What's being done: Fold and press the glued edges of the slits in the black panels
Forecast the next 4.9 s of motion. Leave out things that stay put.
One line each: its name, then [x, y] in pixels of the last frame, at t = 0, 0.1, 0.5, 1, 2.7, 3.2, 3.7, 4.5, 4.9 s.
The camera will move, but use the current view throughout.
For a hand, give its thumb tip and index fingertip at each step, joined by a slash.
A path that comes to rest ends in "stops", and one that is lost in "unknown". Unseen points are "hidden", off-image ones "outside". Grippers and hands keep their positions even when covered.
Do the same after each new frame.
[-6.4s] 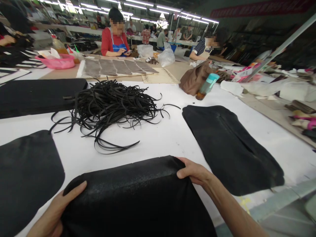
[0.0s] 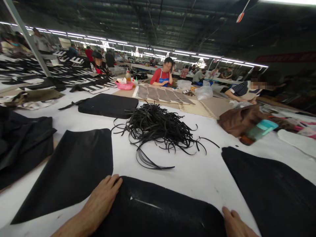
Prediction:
black panel with slit: [158, 216] [155, 215] [149, 208] stops
thin black strip: hidden hidden [154, 164] [162, 155] [190, 182] [201, 211] [179, 218] outside [168, 222]
left hand: [114, 190]/[123, 181] [115, 184]/[122, 178] [136, 170]/[140, 171] [149, 155]/[151, 157] [147, 148]/[155, 140] [183, 215]/[181, 228] [137, 209]/[136, 222] outside [133, 220]/[130, 223]

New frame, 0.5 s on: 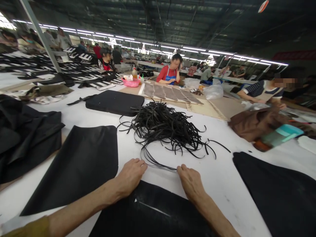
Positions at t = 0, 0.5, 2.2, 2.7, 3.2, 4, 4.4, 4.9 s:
thin black strip: [160, 166] [169, 156] [202, 190] [219, 231] [189, 231] outside [175, 231] outside
left hand: [142, 170]/[145, 172] [156, 156]/[157, 158] [154, 149]/[162, 141] [198, 233]/outside [144, 216]/[143, 230] outside [138, 225]/[135, 226] outside
right hand: [185, 173]/[180, 174] [185, 162]/[185, 168] [272, 192]/[262, 187] unknown

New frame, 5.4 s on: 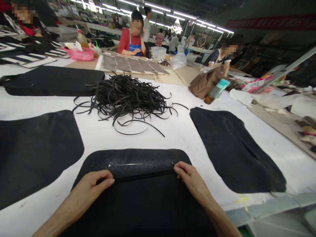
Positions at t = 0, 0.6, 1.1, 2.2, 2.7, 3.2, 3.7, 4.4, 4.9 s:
black panel with slit: [138, 199] [139, 195] [139, 196] [142, 193] [139, 192] stops
thin black strip: [144, 175] [151, 179] [179, 196] [142, 165] [135, 169] [128, 164] [110, 139] [130, 198] [136, 183]
left hand: [116, 177]/[110, 188] [128, 206]/[122, 216] [170, 202]/[172, 199] [115, 166]/[113, 171] [107, 163]/[106, 169] [100, 153]/[98, 159] [82, 147]/[82, 149] [107, 194]/[93, 213] [108, 175]/[107, 186]
right hand: [176, 167]/[176, 174] [176, 155]/[174, 151] [172, 153]/[173, 156] [171, 146]/[173, 151] [169, 145]/[172, 150] [178, 143]/[177, 137] [183, 155]/[177, 149] [150, 203]/[152, 209] [170, 186]/[167, 183]

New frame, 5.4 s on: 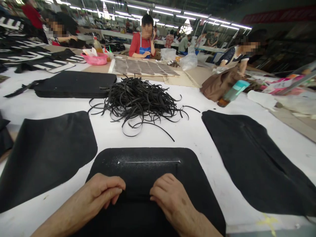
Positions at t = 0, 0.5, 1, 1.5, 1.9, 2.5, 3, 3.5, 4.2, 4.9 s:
thin black strip: [141, 194] [151, 175] [151, 168] [148, 166] [149, 165] [151, 166] [152, 166] [152, 165] [150, 165] [149, 166]
left hand: [122, 187]/[121, 198] [121, 173]/[122, 179] [124, 167]/[116, 174] [119, 165]/[116, 171] [120, 165]/[115, 170] [114, 167]/[114, 170] [114, 166]/[115, 170] [114, 166]/[114, 170] [116, 169]/[123, 169] [117, 178]/[134, 166]
right hand: [152, 196]/[150, 198] [187, 174]/[183, 178] [185, 164]/[183, 169] [182, 164]/[184, 169] [182, 164]/[184, 169] [180, 164]/[185, 171] [181, 163]/[184, 171] [180, 164]/[184, 171] [181, 163]/[183, 169] [183, 164]/[183, 169]

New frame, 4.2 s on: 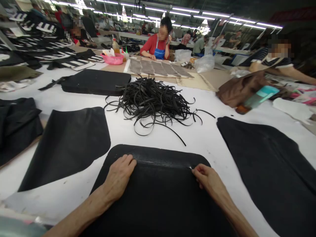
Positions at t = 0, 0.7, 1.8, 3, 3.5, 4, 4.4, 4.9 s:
thin black strip: [160, 167] [161, 167] [160, 167] [157, 176] [154, 175] stops
left hand: [128, 166]/[134, 167] [128, 175]/[144, 165] [129, 174]/[144, 165] [144, 188]/[155, 174] [126, 188]/[144, 170] [142, 182]/[151, 172] [145, 191]/[154, 173] [113, 189]/[128, 169]
right hand: [193, 169]/[195, 176] [195, 171]/[195, 176] [195, 170]/[200, 174] [170, 187]/[157, 172] [179, 190]/[166, 176] [169, 185]/[157, 173] [165, 185]/[155, 173] [198, 194]/[186, 180]

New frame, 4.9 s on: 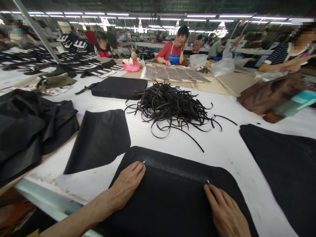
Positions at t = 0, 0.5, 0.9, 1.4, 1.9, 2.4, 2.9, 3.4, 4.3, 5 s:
thin black strip: [158, 137] [158, 137] [159, 137] [166, 145] [179, 162] [177, 169] [178, 168] [176, 169] [172, 167] [177, 168]
left hand: [135, 184]/[147, 167] [136, 169]/[145, 167] [153, 145]/[161, 144] [153, 140]/[153, 145] [148, 154]/[149, 157] [146, 159]/[143, 161] stops

